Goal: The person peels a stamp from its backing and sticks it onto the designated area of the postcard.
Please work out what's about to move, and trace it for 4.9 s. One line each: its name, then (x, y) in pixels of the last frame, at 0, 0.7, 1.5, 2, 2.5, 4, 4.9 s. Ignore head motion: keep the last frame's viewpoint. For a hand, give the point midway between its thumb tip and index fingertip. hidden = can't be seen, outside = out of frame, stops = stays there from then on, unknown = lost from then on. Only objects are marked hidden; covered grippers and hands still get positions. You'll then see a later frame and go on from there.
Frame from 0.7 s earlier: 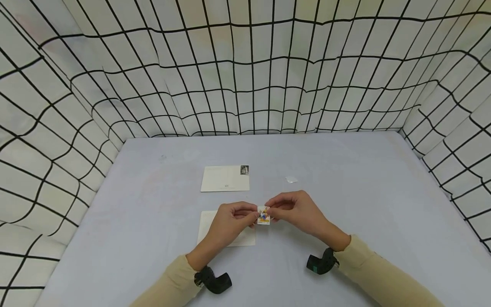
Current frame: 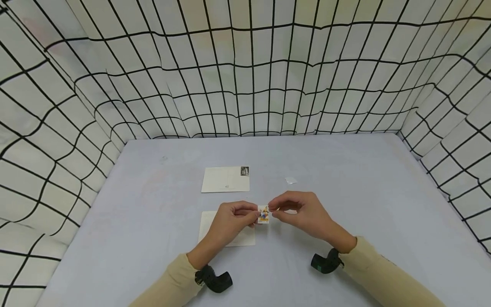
colorful postage stamp: (263, 215) (262, 212) (269, 206) (269, 211) (269, 209) (268, 213) (270, 217)
left hand: (250, 212) (251, 210) (256, 207) (257, 210) (257, 209) (257, 210) (259, 214)

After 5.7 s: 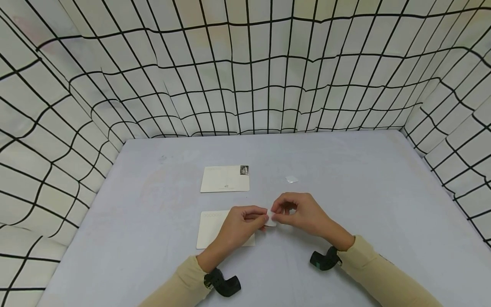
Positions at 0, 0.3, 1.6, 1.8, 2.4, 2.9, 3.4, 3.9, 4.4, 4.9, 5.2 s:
small white stamp backing paper: hidden hidden (273, 217) (275, 217) (284, 216) (292, 215) (295, 212) stops
left hand: (259, 215) (259, 215) (255, 213) (254, 213) (251, 212) stops
right hand: (263, 216) (263, 216) (265, 217) (267, 215) (277, 211) (285, 210) (288, 209) (291, 206) (286, 205) (274, 215) (265, 220)

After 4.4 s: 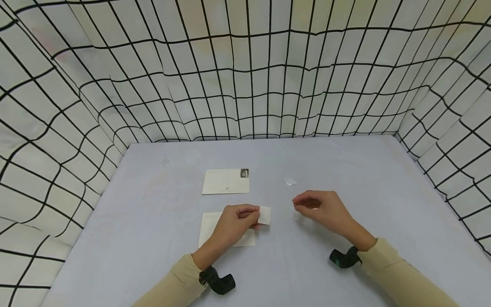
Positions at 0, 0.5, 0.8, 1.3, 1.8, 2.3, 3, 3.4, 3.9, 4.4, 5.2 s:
colorful postage stamp: (265, 215) (264, 215) (263, 214) (264, 217) (263, 215) (262, 213) (257, 210) (249, 215) stops
left hand: (251, 212) (251, 212) (251, 210) (252, 213) (251, 217) (236, 215) (216, 219) unknown
right hand: (285, 206) (273, 214) (265, 219) (260, 222) (259, 216) (257, 212) (248, 207) (242, 210) stops

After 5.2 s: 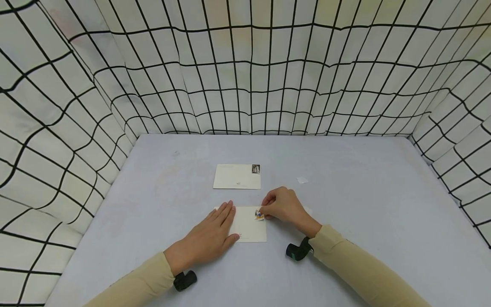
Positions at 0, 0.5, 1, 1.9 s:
right hand: (252, 210) (254, 210) (251, 207) (250, 233)

